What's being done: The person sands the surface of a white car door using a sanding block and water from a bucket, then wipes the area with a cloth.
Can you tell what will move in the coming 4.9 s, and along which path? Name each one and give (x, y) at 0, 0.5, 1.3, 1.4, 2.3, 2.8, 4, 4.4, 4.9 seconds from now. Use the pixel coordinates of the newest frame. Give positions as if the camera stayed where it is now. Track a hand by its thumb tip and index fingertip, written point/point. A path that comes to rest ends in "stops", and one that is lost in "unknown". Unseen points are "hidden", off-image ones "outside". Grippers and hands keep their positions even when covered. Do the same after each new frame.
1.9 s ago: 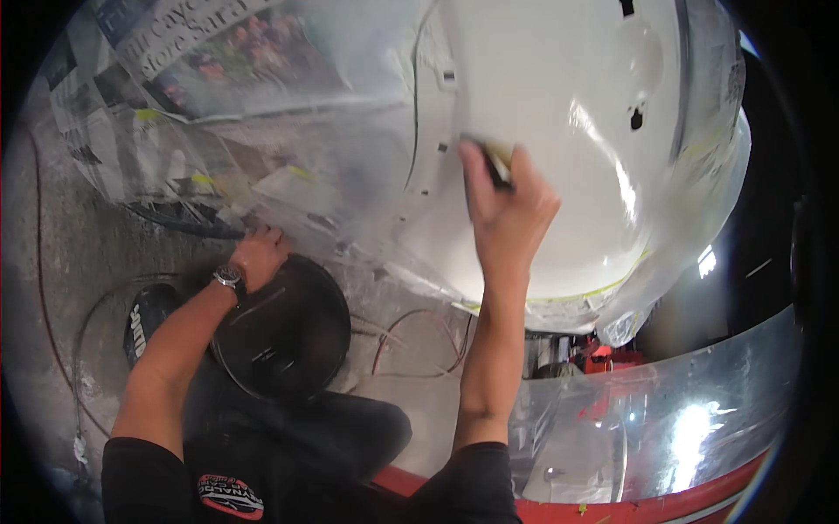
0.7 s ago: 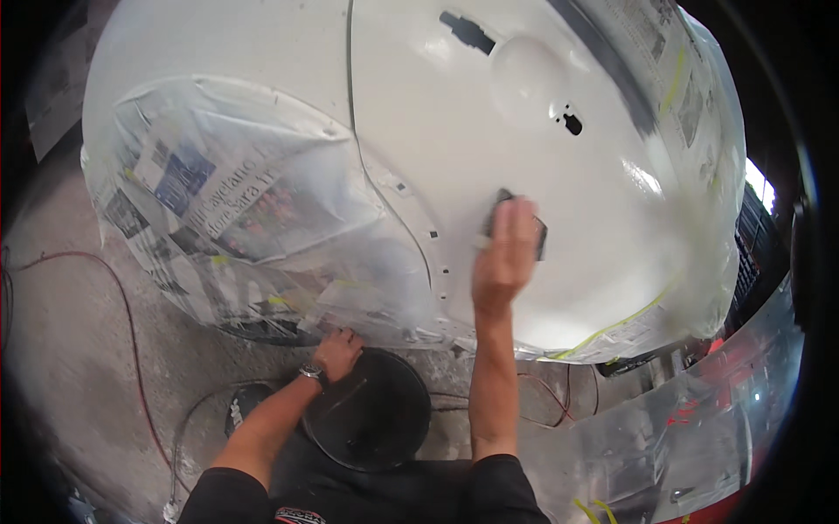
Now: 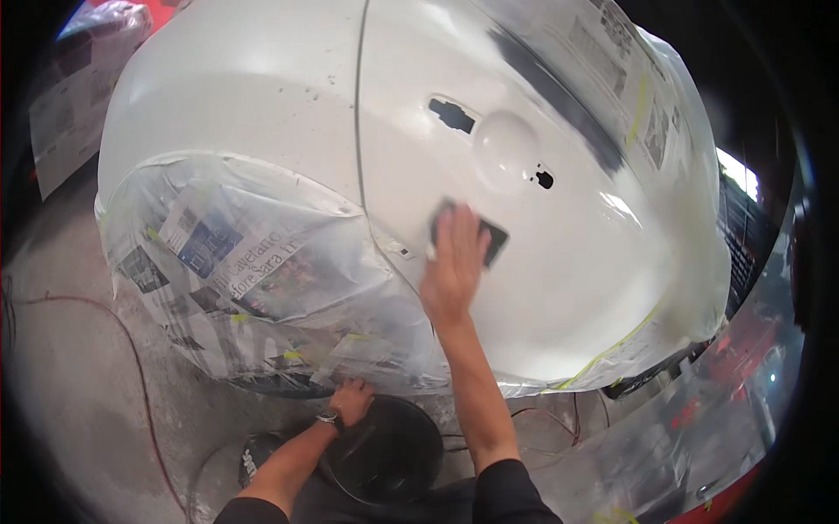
dark sanding block with yellow side: (468, 233) (475, 195) hidden hidden hidden (560, 184) (547, 145) (573, 169) (518, 106)
right hand: (437, 238)/(441, 201) (435, 194)/(466, 162) (344, 438)/(349, 438) (339, 446)/(345, 445) (370, 429)/(365, 423) (541, 212)/(575, 185) (499, 151)/(530, 119) (528, 160)/(551, 135) (482, 113)/(512, 88)

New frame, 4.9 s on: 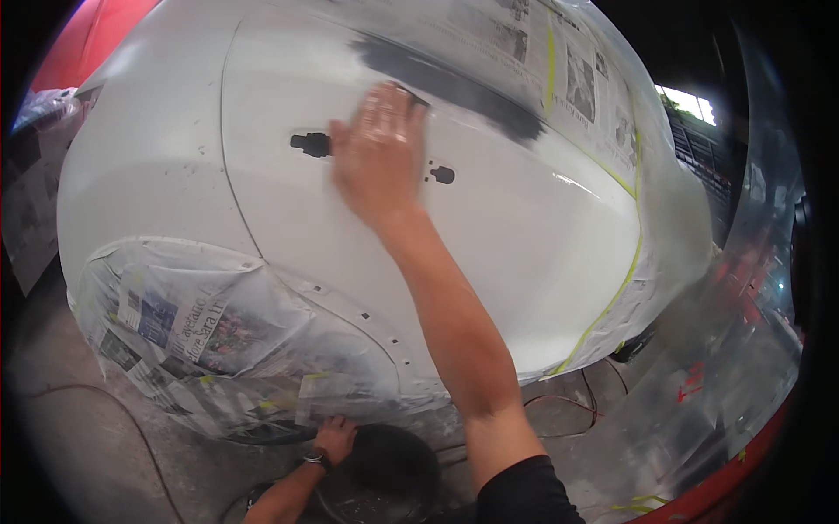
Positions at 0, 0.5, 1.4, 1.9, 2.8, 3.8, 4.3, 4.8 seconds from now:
dark sanding block with yellow side: (397, 109) (364, 107) (403, 157) (418, 202) (388, 205) (244, 90) (259, 133) (286, 169)
right hand: (359, 129)/(387, 93) (341, 137)/(364, 100) (365, 206)/(378, 153) (399, 224)/(406, 171) (381, 221)/(379, 181) (214, 132)/(232, 83) (221, 167)/(238, 114) (245, 221)/(256, 159)

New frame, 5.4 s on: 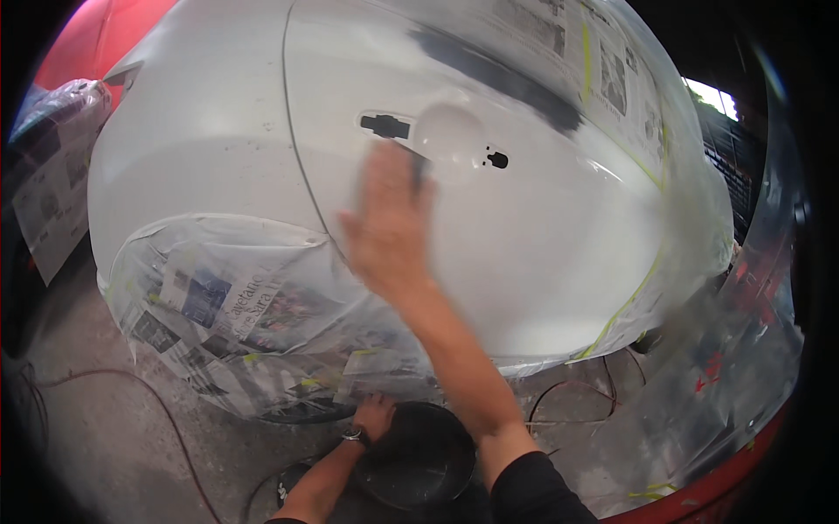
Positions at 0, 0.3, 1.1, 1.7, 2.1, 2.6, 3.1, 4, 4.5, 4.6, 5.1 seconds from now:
dark sanding block with yellow side: (397, 170) (502, 209) hidden hidden hidden hidden hidden hidden hidden hidden hidden
pink cloth: hidden hidden hidden hidden hidden (577, 117) (623, 250) (561, 106) (272, 0) (292, 13) (448, 147)
left hand: (394, 410)/(394, 401) (390, 408)/(391, 401) (411, 455)/(418, 448) (363, 466)/(363, 462) (409, 424)/(413, 421) (567, 129)/(588, 115) (609, 261)/(620, 257) (558, 116)/(554, 99) (295, 11)/(283, 3) (299, 28)/(298, 11) (424, 166)/(460, 147)
right hand: (345, 213)/(382, 152) (443, 229)/(478, 188) (430, 411)/(426, 411) (376, 444)/(380, 444) (374, 433)/(375, 435) (366, 426)/(365, 429) (362, 427)/(360, 430) (381, 426)/(378, 432) (382, 431)/(378, 438) (380, 431)/(376, 438) (374, 433)/(370, 440)

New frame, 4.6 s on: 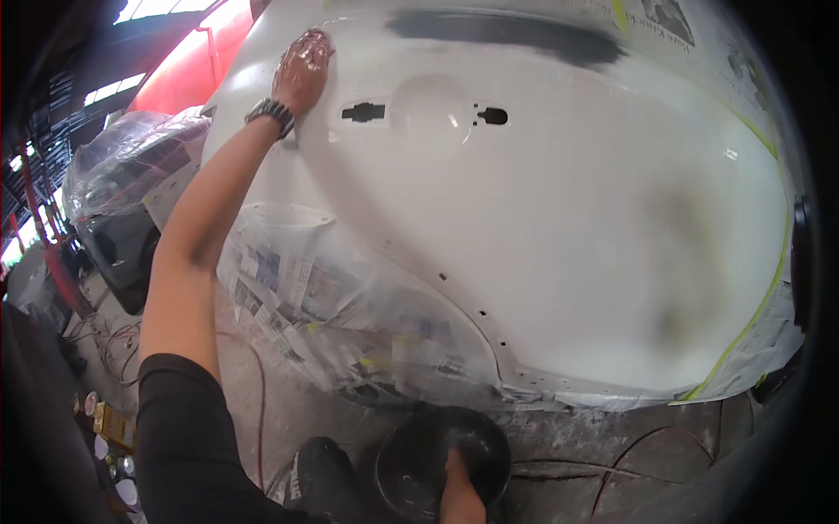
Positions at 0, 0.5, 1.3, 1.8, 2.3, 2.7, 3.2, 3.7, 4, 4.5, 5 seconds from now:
pink cloth: (313, 45) (447, 121) (473, 206) (474, 338) (469, 419) (596, 103) (626, 266) (383, 119) (610, 234) (524, 339) (402, 188)
left hand: (322, 54)/(321, 40) (428, 145)/(459, 118) (456, 230)/(492, 211) (406, 477)/(404, 476) (467, 425)/(484, 419) (551, 132)/(594, 121) (596, 274)/(628, 290) (373, 164)/(404, 138) (592, 256)/(628, 261) (509, 343)/(542, 349) (388, 221)/(421, 207)
right hand: (454, 439)/(451, 445) (447, 438)/(443, 446) (441, 436)/(442, 442) (431, 442)/(446, 434) (440, 449)/(453, 432) (441, 429)/(450, 428) (424, 446)/(441, 432) (427, 440)/(439, 430) (434, 432)/(431, 433) (435, 430)/(434, 430) (426, 431)/(424, 434)

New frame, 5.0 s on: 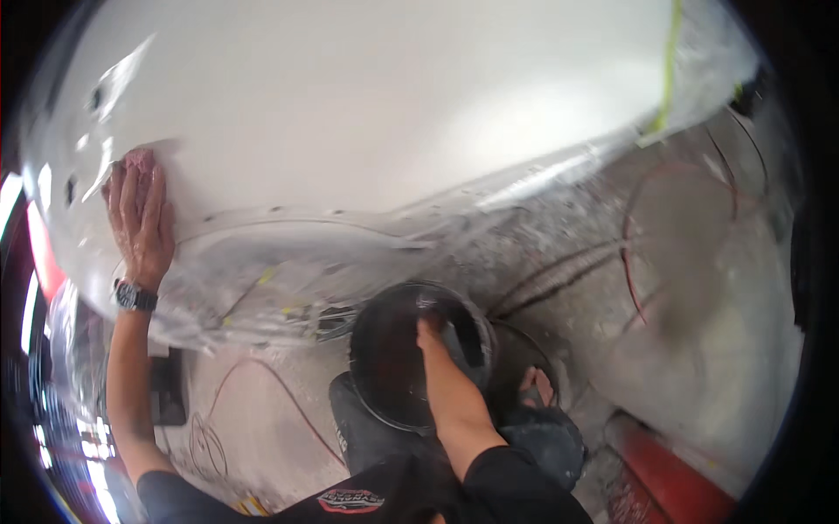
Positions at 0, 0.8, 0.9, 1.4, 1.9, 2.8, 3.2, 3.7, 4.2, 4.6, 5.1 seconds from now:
dark sanding block with yellow side: hidden hidden hidden hidden hidden (308, 305) (141, 231) (116, 200) (130, 214) (128, 210) (209, 292)
pink cloth: (138, 170) (215, 94) (117, 134) (59, 179) hidden hidden hidden hidden (223, 496) (153, 425) (77, 314)
left hand: (161, 198)/(159, 167) (241, 131)/(233, 87) (155, 155)/(129, 123) (73, 181)/(65, 166) (412, 340)/(416, 324) (417, 360)/(422, 350) (355, 422)/(367, 411) outside (211, 487)/(228, 484) (142, 408)/(155, 404) (73, 313)/(82, 304)
right hand: (422, 306)/(427, 308) (451, 291)/(449, 295) (455, 289)/(453, 293) (448, 297)/(454, 300) (444, 305)/(452, 302) (310, 334)/(305, 296) (149, 250)/(128, 222) (126, 242)/(108, 198) (142, 248)/(118, 204) (139, 243)/(119, 205) (211, 327)/(205, 280)

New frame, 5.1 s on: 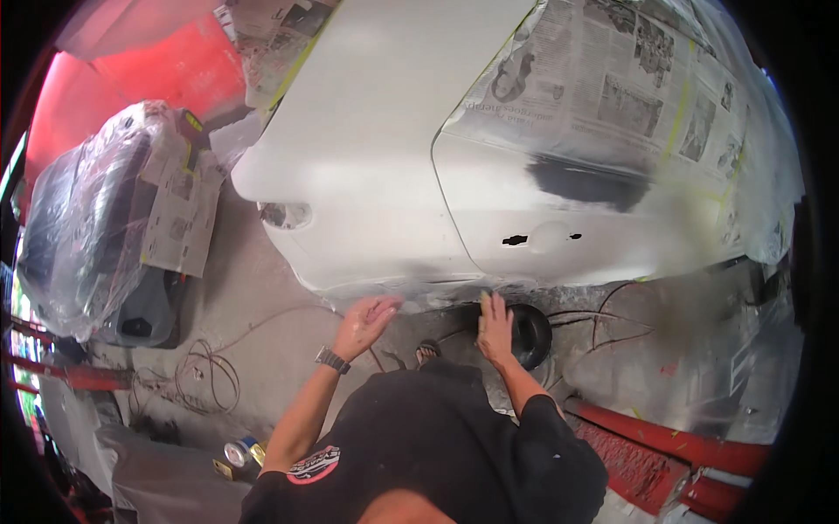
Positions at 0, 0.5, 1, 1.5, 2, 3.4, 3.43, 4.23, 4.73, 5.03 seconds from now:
dark sanding block with yellow side: (490, 305) (476, 302) (460, 299) (441, 295) (432, 334) (382, 213) (377, 214) (446, 228) (440, 223) (374, 223)
pink cloth: (381, 309) (358, 258) (352, 170) (365, 154) (396, 165) (371, 162) (371, 163) (377, 163) (377, 165) (371, 163)
left hand: (393, 311)/(395, 301) (366, 263)/(371, 258) (356, 194)/(365, 179) (357, 190)/(377, 179) (381, 203)/(400, 190) (355, 169)/(373, 170) stops
right hand: (483, 322)/(488, 298) (482, 392)/(497, 390) (405, 449)/(409, 450) (434, 298)/(456, 289) (428, 325)/(447, 323) (374, 204)/(408, 198) (364, 206)/(397, 197) (420, 214)/(454, 209) (404, 207)/(440, 204) (359, 221)/(385, 206)

